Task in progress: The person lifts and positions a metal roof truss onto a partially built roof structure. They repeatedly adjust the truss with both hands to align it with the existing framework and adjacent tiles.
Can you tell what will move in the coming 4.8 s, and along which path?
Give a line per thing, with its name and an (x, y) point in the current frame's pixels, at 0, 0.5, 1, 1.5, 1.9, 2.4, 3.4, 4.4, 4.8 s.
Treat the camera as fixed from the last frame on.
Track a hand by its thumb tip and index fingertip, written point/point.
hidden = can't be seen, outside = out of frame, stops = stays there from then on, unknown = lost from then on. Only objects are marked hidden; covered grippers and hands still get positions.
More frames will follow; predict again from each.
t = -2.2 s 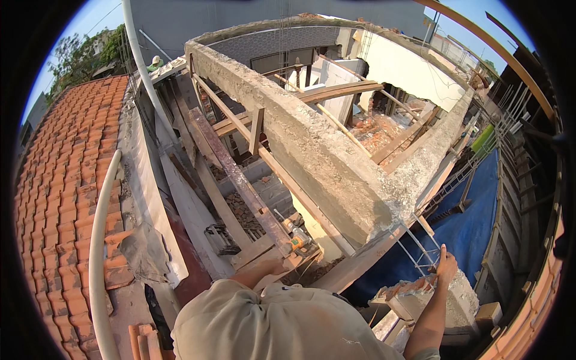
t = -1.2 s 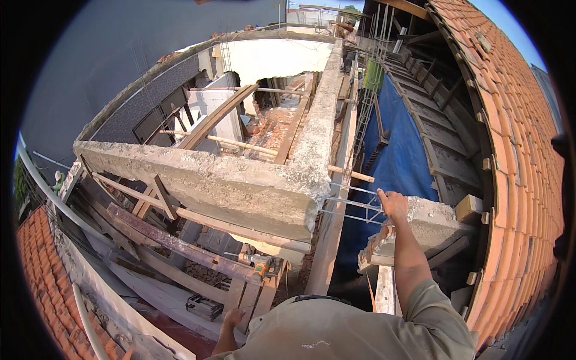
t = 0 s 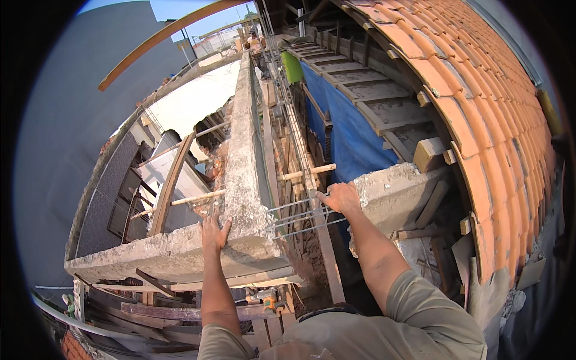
right hand: (317, 195)/(331, 196) (317, 195)/(331, 192) (318, 194)/(332, 191) (322, 190)/(336, 191) (326, 186)/(339, 185) (332, 180)/(341, 178) (330, 181)/(342, 180) (325, 186)/(343, 188) (323, 190)/(338, 184)

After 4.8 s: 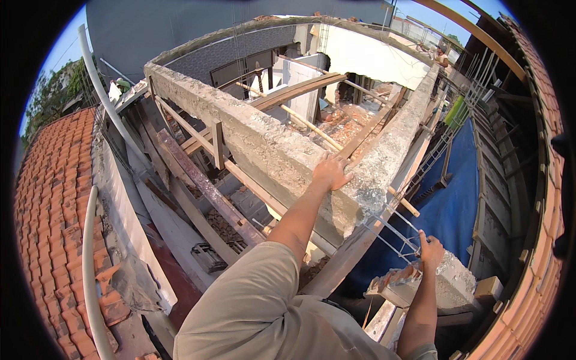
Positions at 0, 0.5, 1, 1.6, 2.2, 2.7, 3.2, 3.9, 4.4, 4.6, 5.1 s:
left hand: (354, 174)/(346, 161) (344, 172)/(338, 160) (339, 168)/(333, 157) stops
right hand: (421, 232)/(430, 239) (421, 230)/(420, 242) stops

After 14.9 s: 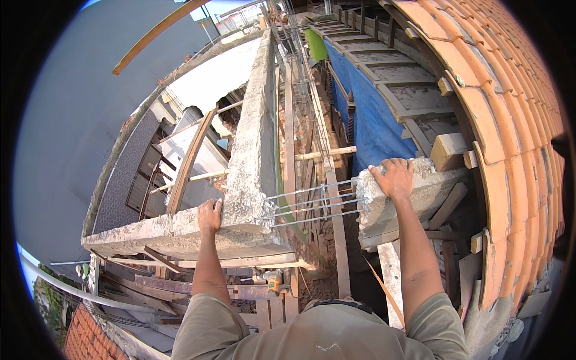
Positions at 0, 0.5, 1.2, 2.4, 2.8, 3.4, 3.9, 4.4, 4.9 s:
right hand: (371, 167)/(384, 163) (372, 167)/(385, 164) (372, 167)/(385, 163) (380, 164)/(389, 161) (380, 163)/(392, 161) (388, 161)/(394, 160) (389, 161)/(395, 161) (382, 164)/(394, 161) (380, 164)/(394, 161)

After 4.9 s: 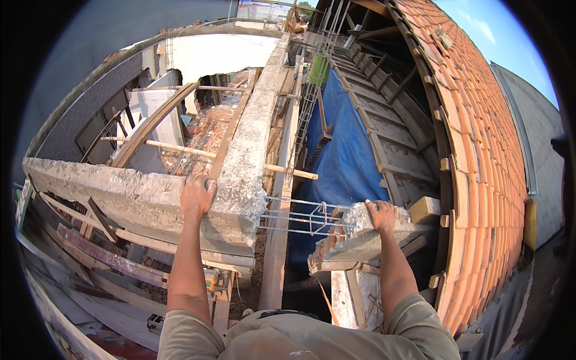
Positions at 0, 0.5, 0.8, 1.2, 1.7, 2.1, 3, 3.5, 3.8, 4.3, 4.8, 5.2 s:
left hand: (212, 181)/(207, 180) (211, 182)/(205, 179) (211, 182)/(203, 179) (211, 182)/(205, 179) (217, 182)/(204, 175) (307, 223)/(300, 182) (303, 219)/(292, 200) (302, 219)/(290, 201) (303, 217)/(291, 201) (306, 218)/(295, 200) stops

